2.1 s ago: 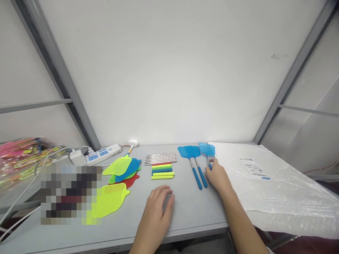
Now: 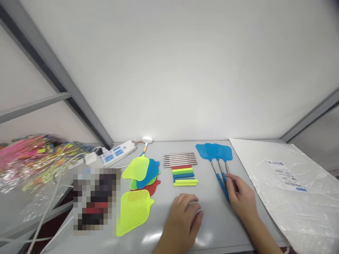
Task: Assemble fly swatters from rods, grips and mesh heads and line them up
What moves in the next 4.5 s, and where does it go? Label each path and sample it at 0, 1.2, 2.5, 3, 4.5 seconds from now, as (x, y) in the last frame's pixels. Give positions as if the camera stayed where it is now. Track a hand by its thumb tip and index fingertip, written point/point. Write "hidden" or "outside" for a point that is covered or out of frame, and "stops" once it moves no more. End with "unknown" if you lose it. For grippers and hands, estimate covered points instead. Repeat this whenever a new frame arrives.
left hand: (199, 215)/(203, 211) (220, 197)/(228, 180) (222, 198)/(227, 182) (227, 198)/(228, 181) (230, 209)/(229, 197)
right hand: (228, 181)/(225, 177) (230, 188)/(226, 185) (232, 186)/(227, 186) (232, 187)/(228, 187) (239, 206)/(235, 196)

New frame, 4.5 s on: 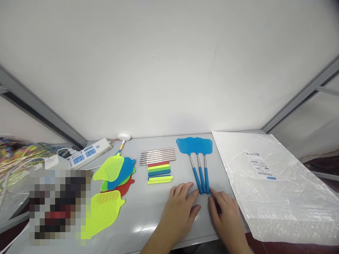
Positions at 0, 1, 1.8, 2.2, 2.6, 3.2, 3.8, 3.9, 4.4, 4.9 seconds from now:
telescopic metal rod: (157, 150) (157, 150) (158, 153) (160, 146) (168, 159) (201, 208) (180, 200) (178, 199) (169, 200) (166, 195)
neon yellow handle grip: (160, 182) (160, 182) (162, 192) (161, 191) (157, 205) (169, 218) (169, 218) (168, 216) (166, 219) (165, 205)
left hand: (198, 205)/(200, 193) (152, 191)/(153, 177) (151, 191)/(154, 185) (153, 197)/(151, 194) (148, 216)/(150, 213) (174, 222)/(175, 228) (172, 216)/(172, 227) (172, 215)/(172, 227) (171, 217)/(176, 211) (171, 204)/(177, 197)
right hand: (210, 200)/(208, 190) (162, 153)/(163, 154) (149, 152)/(152, 153) (152, 147)/(153, 148) unknown

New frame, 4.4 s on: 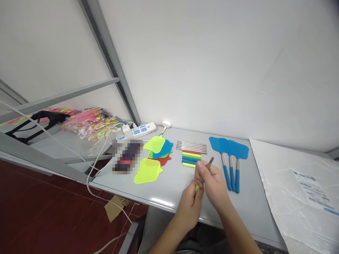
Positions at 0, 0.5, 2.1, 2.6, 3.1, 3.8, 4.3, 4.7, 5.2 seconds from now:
telescopic metal rod: (205, 171) (204, 167) hidden (194, 176) (138, 182) (139, 185) (203, 233) outside outside
neon yellow handle grip: (197, 188) (197, 178) hidden hidden hidden hidden hidden outside outside
neon yellow mesh swatter head: (148, 171) (148, 171) (148, 171) (148, 171) (148, 171) (174, 197) (255, 219) (307, 253) outside
left hand: (203, 186)/(206, 186) (205, 177)/(209, 176) unknown
right hand: (200, 162)/(204, 177) (201, 156)/(203, 171) (188, 162)/(196, 177) (183, 167)/(194, 181) (145, 184)/(142, 169) (172, 212)/(169, 194) (280, 237)/(260, 218) outside outside

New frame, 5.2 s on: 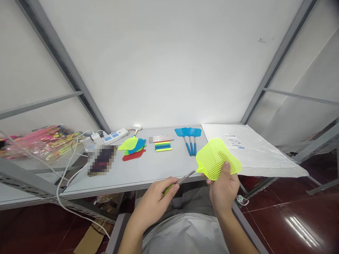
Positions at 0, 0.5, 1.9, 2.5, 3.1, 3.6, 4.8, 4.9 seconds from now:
telescopic metal rod: (186, 177) (188, 178) (184, 178) (187, 181) (186, 180) (195, 172) (206, 165) (209, 164)
neon yellow handle grip: (168, 190) (169, 191) hidden hidden hidden hidden (113, 190) (118, 186)
neon yellow mesh swatter head: (218, 159) (216, 159) (210, 157) (208, 155) (212, 157) (230, 141) (293, 142) (306, 139)
left hand: (178, 185)/(181, 190) (180, 186)/(183, 190) (179, 185)/(182, 193) (182, 185)/(186, 198) (182, 185)/(181, 197) (178, 189)/(178, 200) (152, 181)/(152, 184) (156, 179)/(156, 180)
right hand: (226, 163)/(216, 162) (225, 161)/(217, 159) (197, 168)/(193, 169) (192, 173)/(189, 173) (192, 172)/(190, 175) (196, 168)/(193, 170) (240, 153)/(234, 156) (227, 155)/(222, 157)

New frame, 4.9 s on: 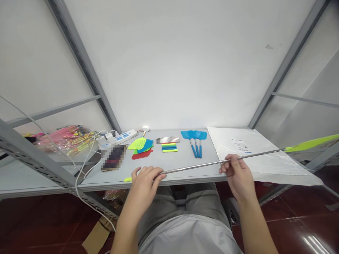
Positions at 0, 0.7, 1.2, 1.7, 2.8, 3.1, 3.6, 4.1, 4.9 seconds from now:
telescopic metal rod: (215, 164) (209, 167) (198, 168) (185, 170) (196, 166) (204, 165) (216, 164) (218, 168) (184, 165)
neon yellow handle grip: (130, 179) (122, 178) (84, 180) (88, 180) (88, 177) (106, 175) (126, 178) (142, 181) (121, 173)
neon yellow mesh swatter head: (313, 143) (302, 156) (308, 154) (287, 164) (290, 158) (295, 157) (296, 151) (287, 157) (247, 157)
left hand: (163, 175)/(163, 177) (158, 169)/(168, 178) (124, 164)/(131, 179) (168, 165)/(171, 178) (117, 169)/(126, 175) (129, 166)/(134, 176) (148, 168)/(157, 178) (164, 172)/(174, 182) (133, 164)/(136, 174)
right hand: (232, 156)/(227, 158) (211, 163)/(204, 166) (223, 161)/(216, 163) (199, 166)/(194, 169) (251, 155)/(248, 160) (245, 155)/(241, 159) (226, 159)/(220, 164) (208, 166)/(202, 172) (227, 156)/(220, 159)

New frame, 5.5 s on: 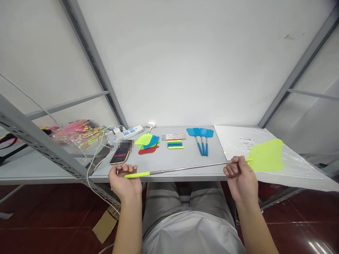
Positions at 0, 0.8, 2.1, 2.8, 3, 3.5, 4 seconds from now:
telescopic metal rod: (196, 167) (213, 168) (193, 172) (196, 164) (197, 158) (203, 144) (196, 130)
neon yellow handle grip: (137, 175) (187, 176) (177, 174) (179, 169) (184, 164) (200, 158) (202, 140)
neon yellow mesh swatter head: (266, 156) (257, 150) (231, 165) (227, 155) (220, 145) (207, 129) (191, 118)
left hand: (118, 165)/(121, 171) (192, 172)/(191, 176) (177, 168)/(176, 176) (182, 166)/(184, 172) (191, 163)/(191, 166) (205, 146)/(206, 154) (198, 129)/(202, 134)
right hand: (243, 156)/(235, 161) (225, 160)/(218, 160) (227, 167)/(226, 172) (212, 159)/(205, 160) (208, 149)/(204, 152) (204, 136)/(201, 142) (200, 142)/(201, 141)

